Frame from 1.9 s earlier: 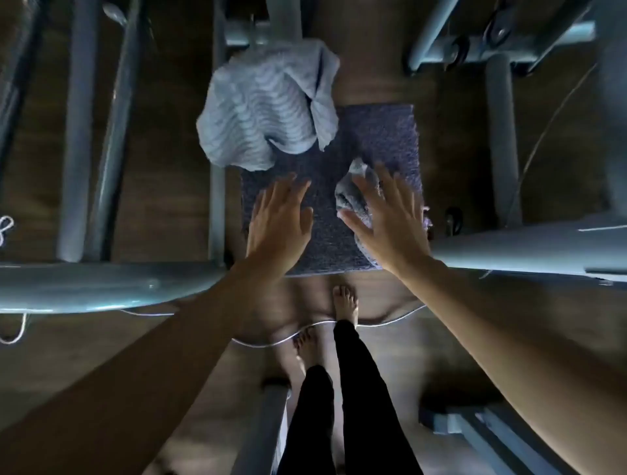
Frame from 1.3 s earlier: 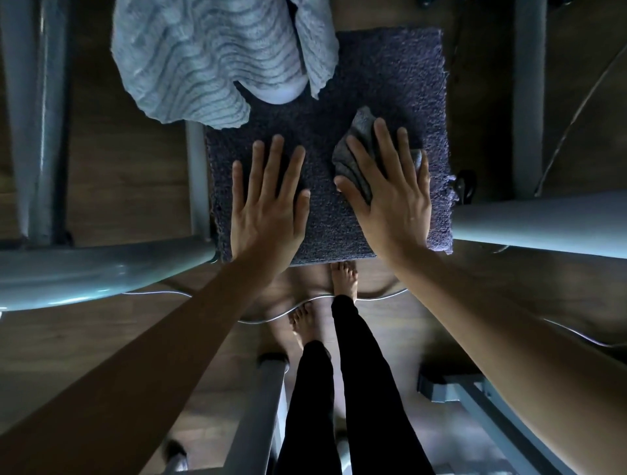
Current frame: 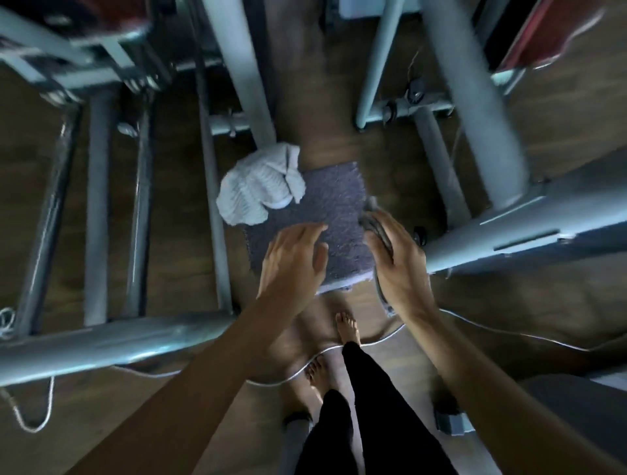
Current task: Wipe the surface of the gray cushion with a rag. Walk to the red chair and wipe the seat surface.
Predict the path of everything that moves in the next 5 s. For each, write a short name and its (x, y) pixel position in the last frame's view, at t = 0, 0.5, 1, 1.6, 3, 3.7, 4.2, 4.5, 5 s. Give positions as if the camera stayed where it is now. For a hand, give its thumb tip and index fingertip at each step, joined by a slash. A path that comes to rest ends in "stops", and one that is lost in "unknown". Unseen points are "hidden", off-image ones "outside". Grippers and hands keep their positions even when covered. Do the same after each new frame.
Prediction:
small gray rag: (378, 235) outside outside outside outside outside outside outside outside
left hand: (323, 245)/(323, 228) (575, 291)/(576, 267) outside outside outside outside outside outside outside
right hand: (368, 232)/(368, 210) outside outside outside outside outside outside outside outside

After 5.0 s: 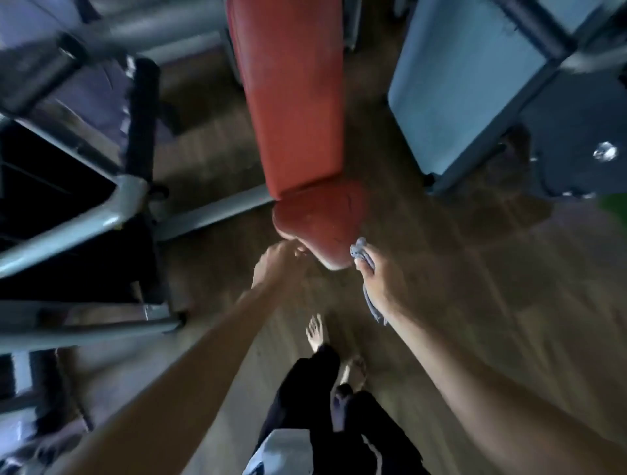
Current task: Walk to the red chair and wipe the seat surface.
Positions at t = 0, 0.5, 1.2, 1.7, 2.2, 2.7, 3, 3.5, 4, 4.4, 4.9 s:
small gray rag: (363, 264) (343, 240) (341, 247) (336, 230) (337, 230) (341, 233) (343, 223) (351, 215) (354, 207) (353, 199) (353, 206)
left hand: (302, 253)/(309, 246) (318, 238)/(314, 226) (316, 239)/(307, 228) (317, 236)/(307, 225) (317, 236)/(307, 225) (316, 235)/(308, 223) (322, 214)/(316, 205) stops
right hand: (359, 257)/(354, 247) (342, 244)/(342, 234) (341, 257)/(338, 244) (335, 238)/(336, 226) (336, 240)/(337, 228) (339, 243)/(340, 231) (340, 231)/(342, 221) (347, 222)/(352, 212) (349, 215)/(354, 206) (349, 207)/(354, 196) (349, 215)/(352, 203)

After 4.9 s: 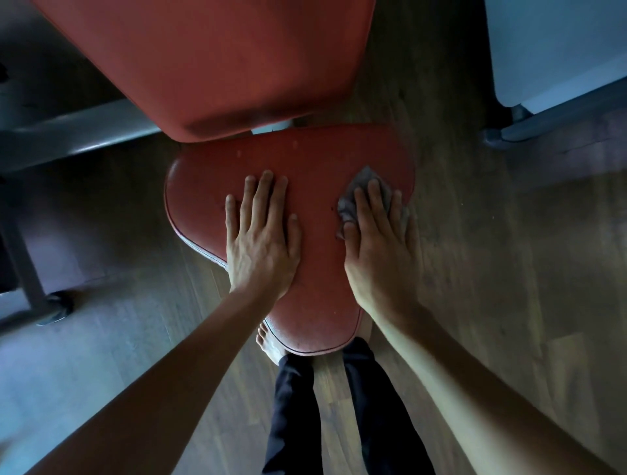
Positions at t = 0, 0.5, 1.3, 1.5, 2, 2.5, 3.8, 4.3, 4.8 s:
small gray rag: (364, 199) (364, 171) (313, 168) (328, 190) (298, 243) (279, 228) (221, 207) (211, 205) (208, 202)
left hand: (289, 212)/(276, 176) (286, 213)/(255, 176) (263, 213)/(238, 182) (312, 175)/(292, 138) (300, 239)/(278, 205) (297, 225)/(254, 198) (270, 182)/(215, 155) (252, 195)/(236, 155) (251, 196)/(220, 152)
right hand: (351, 222)/(364, 188) (339, 190)/(352, 155) (286, 182)/(290, 148) (358, 156)/(356, 133) (334, 173)/(348, 134) (334, 173)/(350, 131) (333, 172)/(349, 132) (318, 175)/(329, 139) (286, 194)/(294, 159)

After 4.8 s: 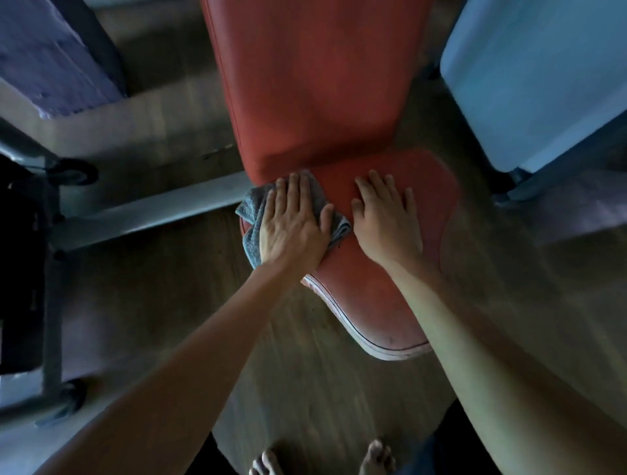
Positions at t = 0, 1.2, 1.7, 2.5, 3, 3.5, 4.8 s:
small gray rag: (286, 215) (270, 247) (281, 240) (291, 283) (268, 234) (281, 250) (378, 365)
left hand: (328, 203)/(299, 174) (255, 232)/(261, 226) (263, 219)/(264, 211) (300, 273)/(260, 260) (248, 212)/(256, 205) (267, 236)/(240, 230) (390, 360)/(346, 331)
right hand: (357, 201)/(360, 176) (324, 224)/(327, 196) (319, 216)/(329, 191) (330, 228)/(324, 205) (321, 223)/(314, 200) (354, 239)/(348, 224) (375, 245)/(368, 220)

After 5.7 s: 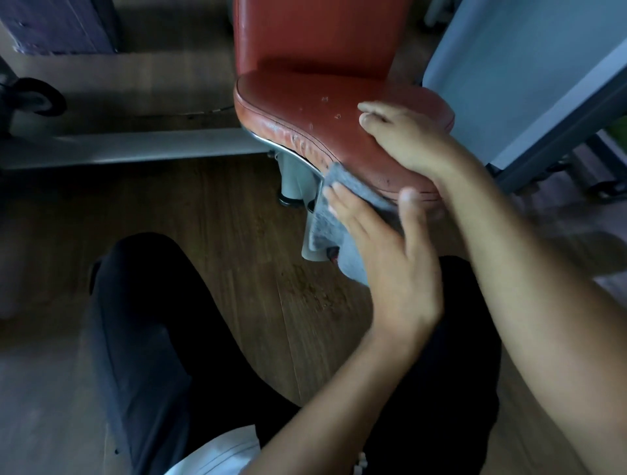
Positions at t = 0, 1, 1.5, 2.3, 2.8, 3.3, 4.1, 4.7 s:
small gray rag: (350, 217) (297, 152) (303, 145) (382, 183) (380, 206) (375, 190) (393, 190) (393, 197)
left hand: (405, 191)/(334, 184) (383, 125)/(340, 110) (271, 72)/(290, 70) (353, 105)/(351, 93) (416, 127)/(420, 122) stops
right hand: (362, 113)/(358, 102) (370, 113)/(364, 108) (329, 89)/(314, 85) (368, 197)/(387, 162) (370, 206)/(417, 216) (361, 195)/(420, 202) (402, 189)/(455, 207) (393, 191)/(448, 206)

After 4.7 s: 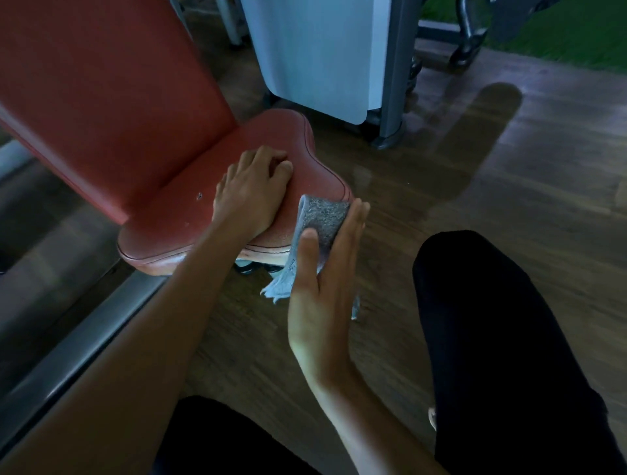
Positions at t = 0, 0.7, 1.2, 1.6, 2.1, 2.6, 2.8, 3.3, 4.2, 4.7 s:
small gray rag: (315, 233) (339, 203) (354, 202) (350, 188) (338, 197) (347, 196) (325, 195) (312, 182) (310, 150) (312, 159)
left hand: (286, 160)/(284, 151) (290, 150)/(280, 145) (287, 155)/(248, 156) (285, 150)/(248, 153) (284, 148)/(248, 150) (282, 149)/(247, 151) (282, 149)/(246, 149) (276, 125)/(260, 119) (275, 125)/(259, 116) (273, 125)/(258, 115)
right hand: (311, 232)/(360, 203) (339, 198)/(341, 172) (352, 209)/(343, 179) (338, 185)/(328, 170) (342, 189)/(321, 179) (341, 184)/(329, 165) (326, 177)/(317, 164) (313, 174)/(311, 163) (302, 141)/(305, 131) (307, 153)/(307, 137)

